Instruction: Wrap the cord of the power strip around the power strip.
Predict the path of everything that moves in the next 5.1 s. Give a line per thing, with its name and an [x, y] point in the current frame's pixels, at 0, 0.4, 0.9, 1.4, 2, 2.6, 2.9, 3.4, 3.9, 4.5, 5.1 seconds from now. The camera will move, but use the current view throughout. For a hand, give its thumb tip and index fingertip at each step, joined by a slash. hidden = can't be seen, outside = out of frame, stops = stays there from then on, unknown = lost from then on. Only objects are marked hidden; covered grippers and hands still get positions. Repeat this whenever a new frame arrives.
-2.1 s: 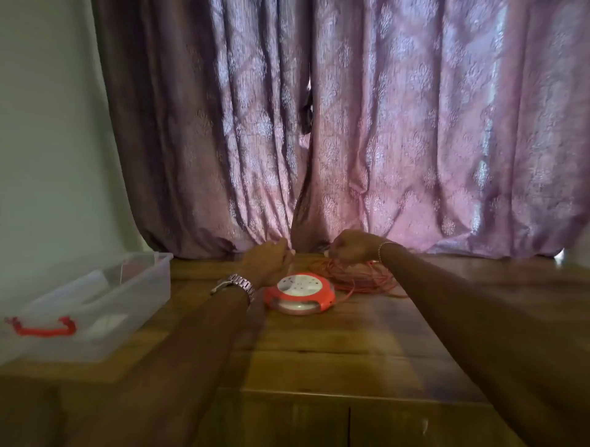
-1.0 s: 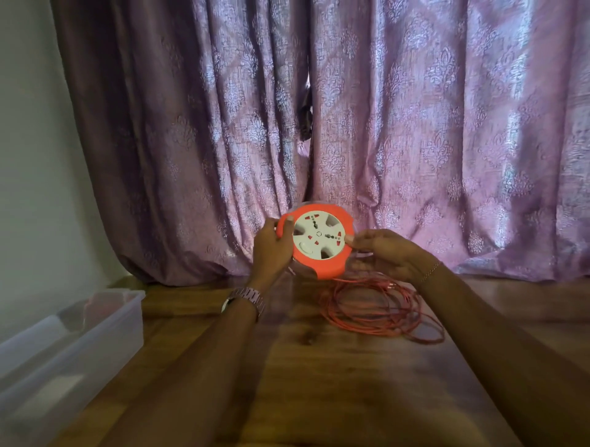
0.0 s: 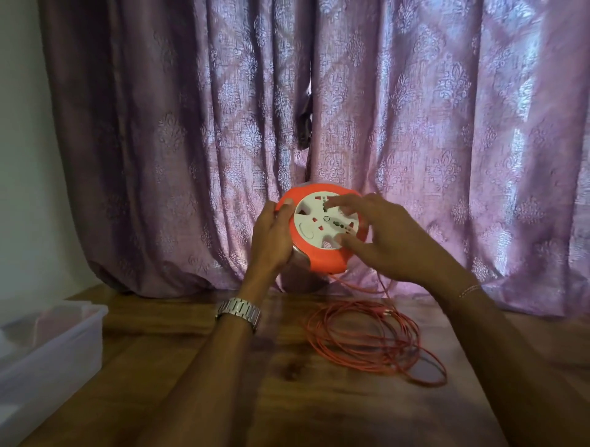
orange and white round power strip reel with cord: [324, 227] [332, 232] [331, 230] [336, 228] [333, 226] [343, 225] [338, 223] stops
left hand: [289, 200]/[289, 218] [302, 199]/[303, 214] [303, 198]/[302, 214] [308, 193]/[304, 211] [304, 195]/[300, 212] [312, 191]/[310, 209] [307, 190]/[304, 208] [307, 188]/[307, 206] [301, 187]/[300, 205] [311, 190]/[311, 208] [305, 190]/[303, 209]
right hand: [337, 238]/[328, 204] [331, 247]/[317, 209] [345, 228]/[334, 211] [344, 244]/[318, 210] [365, 244]/[322, 233] [325, 229]/[344, 190] [342, 223]/[343, 204] [339, 241]/[322, 205] [356, 218]/[344, 206] [358, 244]/[318, 220] [351, 224]/[342, 206]

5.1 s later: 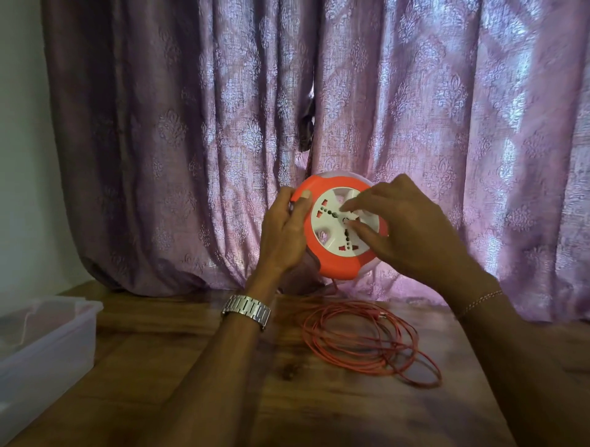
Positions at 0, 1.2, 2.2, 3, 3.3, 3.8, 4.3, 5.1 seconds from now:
left hand: [308, 191]/[306, 210] [308, 192]/[308, 209] [307, 194]/[304, 212] [316, 194]/[308, 215] [312, 195]/[312, 213] [314, 194]/[309, 212] [305, 192]/[301, 210] [322, 195]/[317, 215]
right hand: [353, 225]/[345, 207] [370, 237]/[343, 233] [359, 231]/[333, 230] [326, 239]/[342, 199] [365, 240]/[334, 233] [360, 247]/[321, 225] [350, 224]/[338, 198] [360, 244]/[322, 223]

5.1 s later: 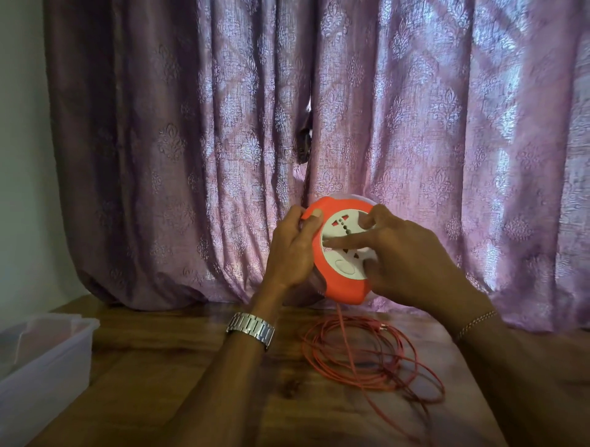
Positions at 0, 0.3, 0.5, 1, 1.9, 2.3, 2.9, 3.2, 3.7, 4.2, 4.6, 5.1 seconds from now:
left hand: [321, 209]/[316, 229] [319, 208]/[311, 228] [314, 207]/[309, 227] [315, 208]/[308, 228] [308, 206]/[301, 223] [315, 206]/[311, 226] [308, 207]/[301, 226] [314, 207]/[307, 227] [316, 207]/[305, 228] [315, 209]/[309, 229] [318, 208]/[308, 228] [314, 205]/[310, 224]
right hand: [360, 259]/[322, 237] [330, 253]/[343, 211] [335, 248]/[345, 215] [360, 260]/[326, 252] [367, 261]/[325, 249] [350, 264]/[327, 230] [366, 251]/[331, 247] [359, 255]/[322, 247] [328, 248]/[345, 211] [368, 276]/[327, 259] [330, 256]/[340, 211] [374, 257]/[331, 252]

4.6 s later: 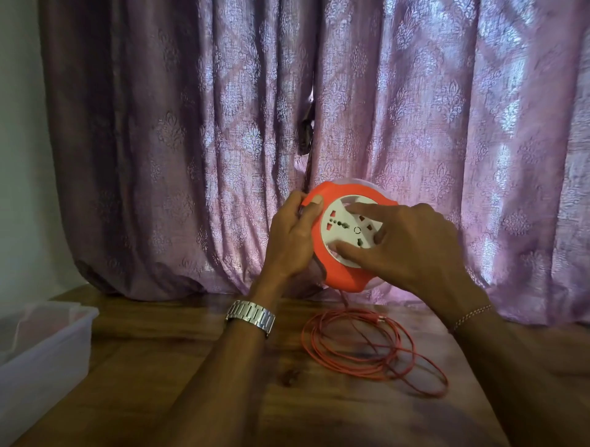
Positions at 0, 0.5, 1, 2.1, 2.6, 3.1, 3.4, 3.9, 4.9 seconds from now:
right hand: [333, 246]/[343, 201] [376, 248]/[333, 242] [344, 254]/[337, 209] [345, 255]/[334, 211] [353, 231]/[349, 215] [365, 242]/[321, 228] [340, 263]/[336, 215] [355, 229]/[348, 210] [338, 254]/[343, 210]

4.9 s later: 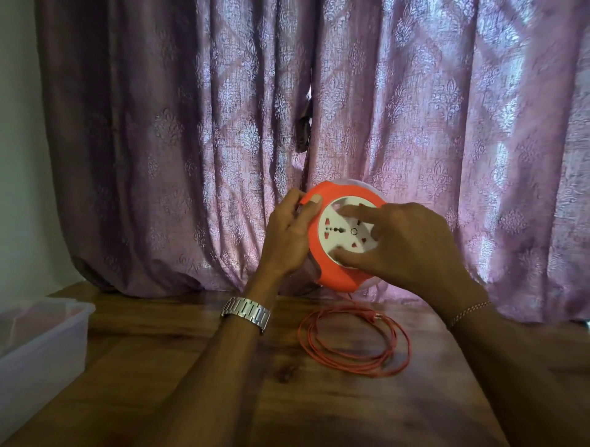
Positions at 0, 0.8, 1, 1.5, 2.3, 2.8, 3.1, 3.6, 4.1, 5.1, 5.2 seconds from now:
orange and white round power strip reel with cord: [348, 235] [344, 232] [346, 234] [342, 230] [347, 234] [344, 230] [344, 231] [349, 233] [344, 230] [344, 226] [342, 224]
left hand: [319, 197]/[309, 217] [315, 194]/[308, 213] [319, 196]/[312, 215] [312, 193]/[303, 212] [321, 194]/[315, 214] [313, 192]/[306, 211] [315, 193]/[307, 213] [319, 195]/[309, 215] [313, 193]/[306, 213] [312, 192]/[304, 209] [308, 192]/[300, 209]
right hand: [333, 251]/[339, 207] [361, 240]/[323, 233] [340, 252]/[334, 210] [347, 233]/[341, 219] [356, 252]/[328, 221] [339, 237]/[338, 211] [369, 250]/[330, 246] [332, 248]/[341, 205] [350, 244]/[336, 230] [342, 230]/[343, 206] [365, 235]/[340, 227]

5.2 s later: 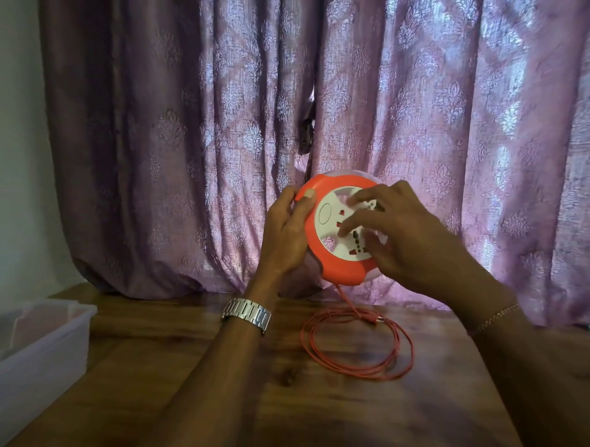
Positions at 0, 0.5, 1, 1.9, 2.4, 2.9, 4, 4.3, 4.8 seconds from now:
right hand: [369, 237]/[344, 230] [366, 244]/[328, 222] [351, 227]/[350, 209] [334, 239]/[351, 202] [372, 246]/[331, 245] [337, 244]/[345, 201] [363, 254]/[331, 222] [336, 250]/[347, 201] [375, 245]/[336, 240]

